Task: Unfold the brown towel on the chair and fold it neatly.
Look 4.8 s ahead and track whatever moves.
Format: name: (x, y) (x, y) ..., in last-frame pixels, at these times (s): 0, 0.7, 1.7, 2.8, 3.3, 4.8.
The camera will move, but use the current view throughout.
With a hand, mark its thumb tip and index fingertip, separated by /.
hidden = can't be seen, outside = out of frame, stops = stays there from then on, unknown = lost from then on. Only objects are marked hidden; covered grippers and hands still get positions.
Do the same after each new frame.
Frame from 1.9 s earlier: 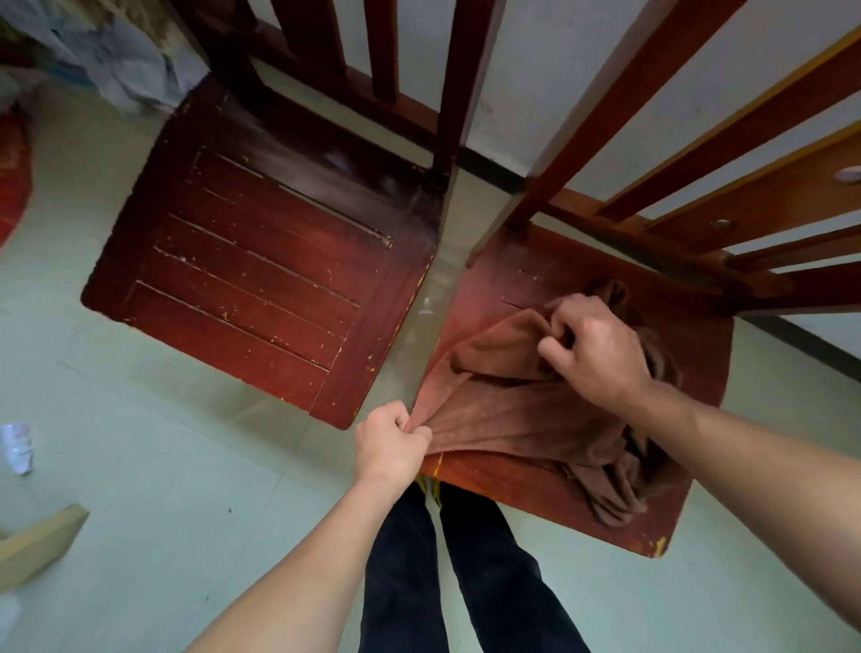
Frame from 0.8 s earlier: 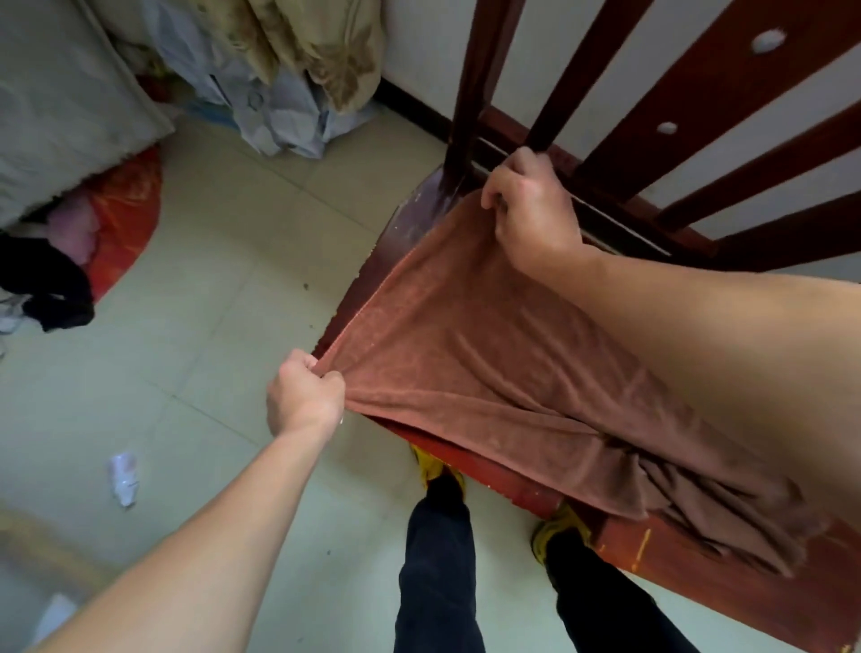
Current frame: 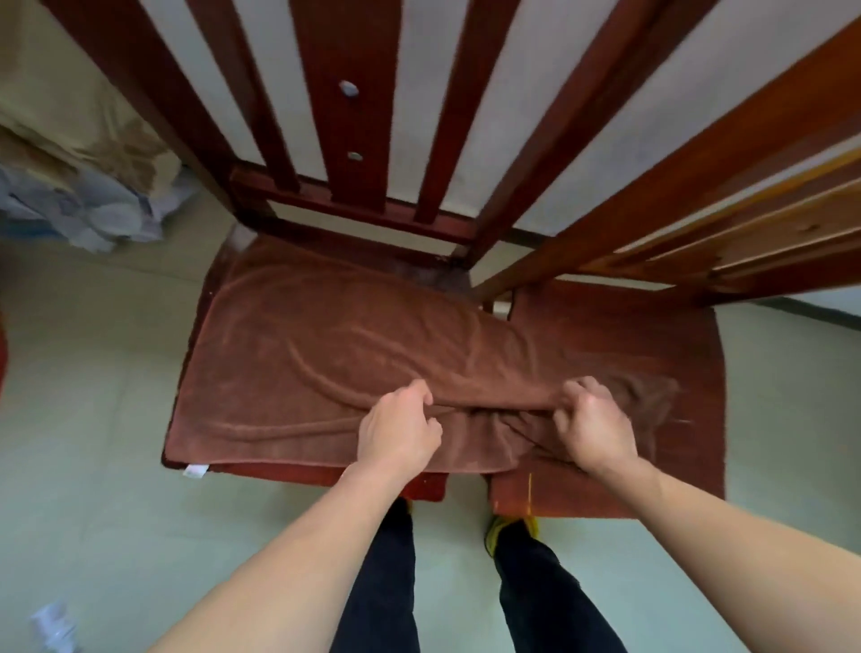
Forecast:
brown towel: (404, 370) (462, 391) (478, 362) (511, 388) (532, 407) (578, 422)
left hand: (432, 410)/(431, 394) (580, 471)/(577, 466) (566, 328)/(562, 326) (585, 441)/(570, 415) (642, 502)/(644, 500) (740, 533)/(723, 550)
right hand: (562, 414)/(562, 406) (650, 386)/(663, 395) (678, 398)/(676, 399) (694, 505)/(712, 512) (712, 430)/(720, 432) (762, 321)/(770, 323)

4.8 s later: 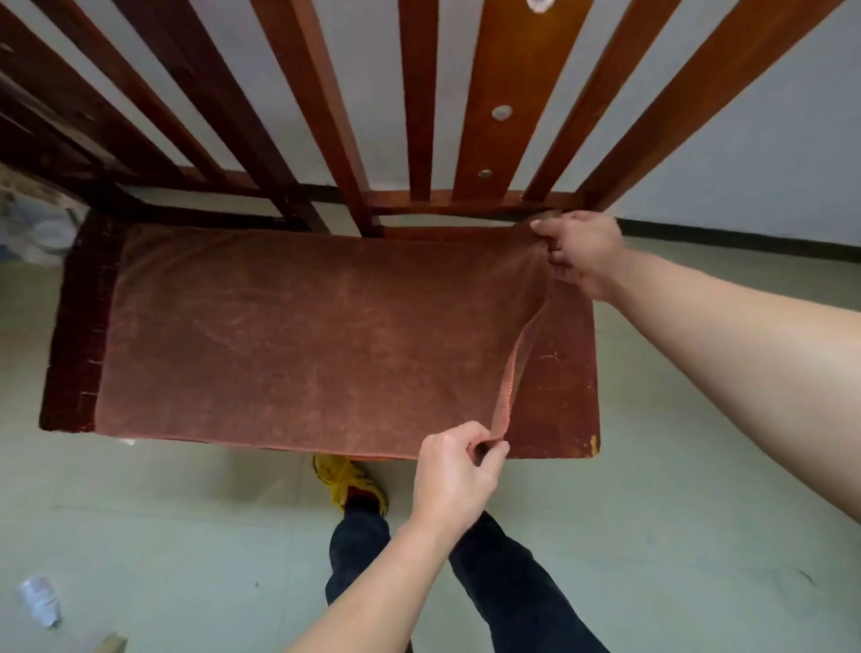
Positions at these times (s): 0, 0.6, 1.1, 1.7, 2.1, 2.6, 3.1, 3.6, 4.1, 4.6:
brown towel: (323, 339) (178, 347) (145, 341) (167, 342) (171, 334) (182, 323) (206, 324) (205, 328) (227, 321) (359, 299)
left hand: (506, 438)/(495, 458) (188, 458)/(192, 460) (61, 414)/(56, 446) (100, 422)/(87, 436) (94, 396)/(82, 414) (172, 374)/(178, 370) (245, 399)/(234, 392) (289, 428)/(289, 442) (304, 442)/(306, 444) (357, 378)/(330, 385)
right hand: (532, 224)/(540, 225) (203, 189)/(214, 187) (82, 206)/(97, 198) (108, 239)/(106, 239) (128, 251)/(119, 246) (311, 289)/(324, 282) (303, 258)/(312, 234) (299, 254)/(309, 243) (328, 248)/(327, 243) (516, 264)/(513, 260)

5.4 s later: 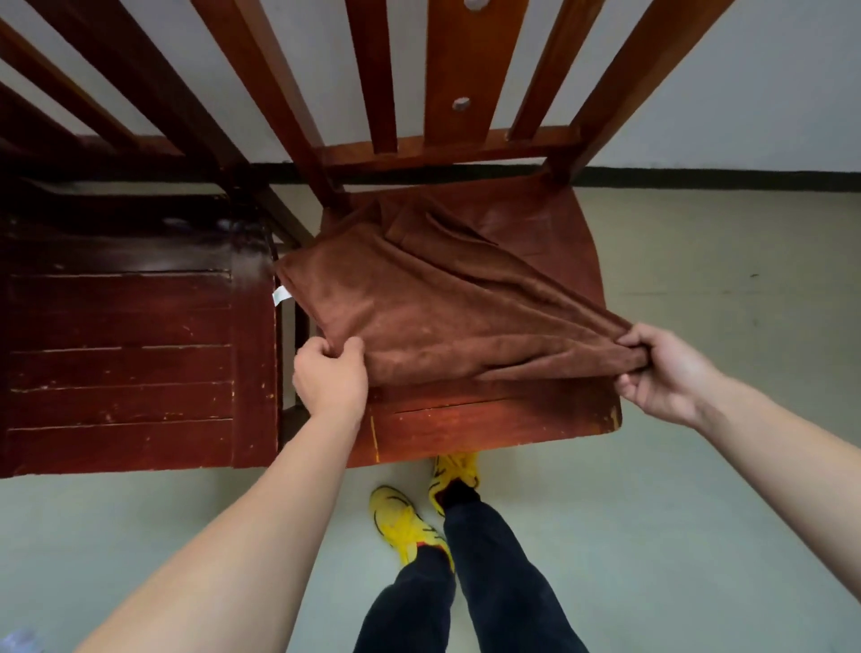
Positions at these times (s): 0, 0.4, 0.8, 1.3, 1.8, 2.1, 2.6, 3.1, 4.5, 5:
brown towel: (437, 299) (455, 259) (438, 261) (444, 342) (442, 514) (473, 490) (584, 43) (454, 398) (440, 330) (440, 329)
left hand: (352, 338)/(346, 361) (334, 223)/(347, 235) (399, 304)/(390, 308) (342, 438)/(317, 432) (228, 528)/(235, 534) (14, 343)/(0, 361) outside (279, 493)/(288, 495) (384, 326)/(385, 323) (424, 372)/(435, 298)
right hand: (614, 345)/(607, 340) (601, 260)/(591, 252) (602, 275)/(593, 268) (620, 396)/(622, 385) (673, 464)/(678, 451) outside outside (652, 466)/(647, 468) (516, 306)/(515, 303) (519, 335)/(537, 334)

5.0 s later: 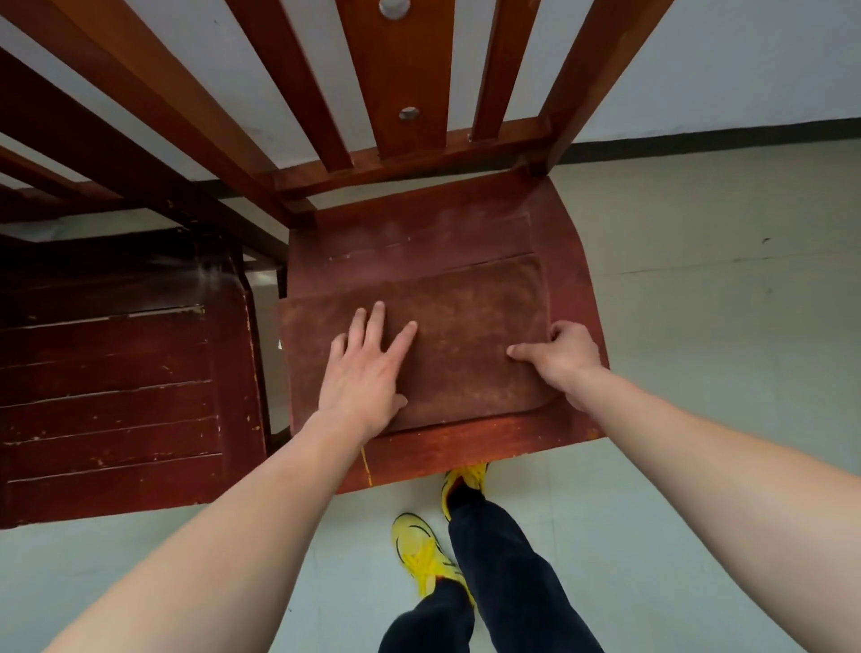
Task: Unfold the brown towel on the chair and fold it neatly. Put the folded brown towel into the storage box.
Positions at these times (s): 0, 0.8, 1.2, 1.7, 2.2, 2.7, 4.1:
brown towel: (420, 346) (412, 365) (405, 364) (426, 371) (450, 366) (437, 374) outside
left hand: (408, 392)/(411, 314) (288, 391)/(284, 359) (325, 378)/(330, 361) (411, 348)/(424, 340) (445, 283)/(422, 289) (392, 323)/(396, 305) outside
right hand: (504, 345)/(524, 340) (388, 384)/(399, 327) (417, 378)/(417, 361) (447, 399)/(500, 376) (518, 412)/(507, 385) (463, 452)/(465, 431) outside

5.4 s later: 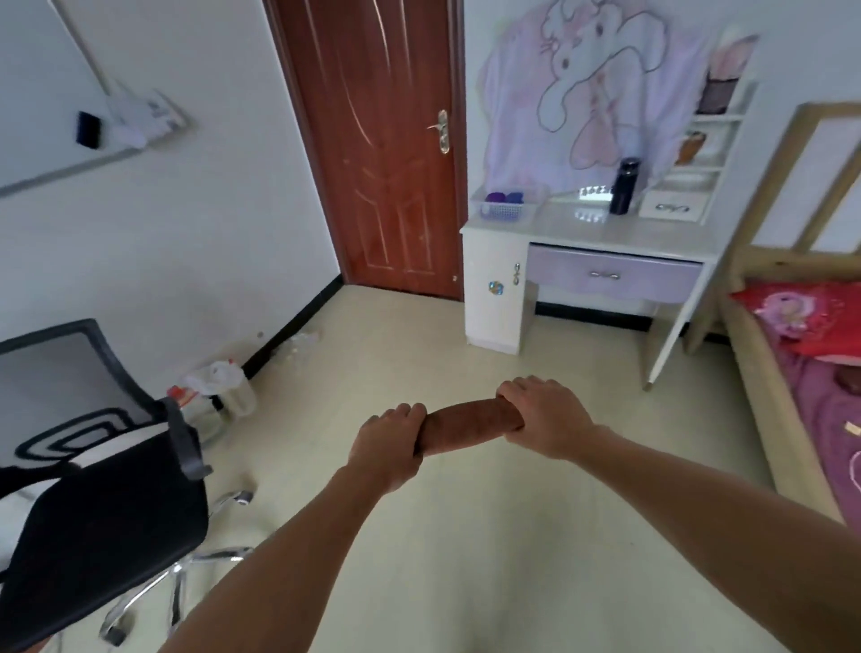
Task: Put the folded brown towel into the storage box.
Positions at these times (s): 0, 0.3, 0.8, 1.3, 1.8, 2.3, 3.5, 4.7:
brown towel: (467, 424) (503, 310) (528, 216) (513, 179) (520, 156) (532, 170) (531, 185) (525, 185)
left hand: (414, 442)/(420, 420) (461, 327)/(466, 314) (495, 238)/(499, 230) (494, 202)/(493, 194) (506, 181)/(508, 173) (526, 193)/(524, 191) (523, 206)/(525, 211) (478, 201)/(472, 202)
right hand: (511, 429)/(509, 409) (537, 329)/(538, 313) (548, 235)/(548, 225) (526, 192)/(529, 184) (538, 164)/(540, 158) (540, 171)/(540, 172) (535, 193)/(532, 193) (505, 186)/(509, 209)

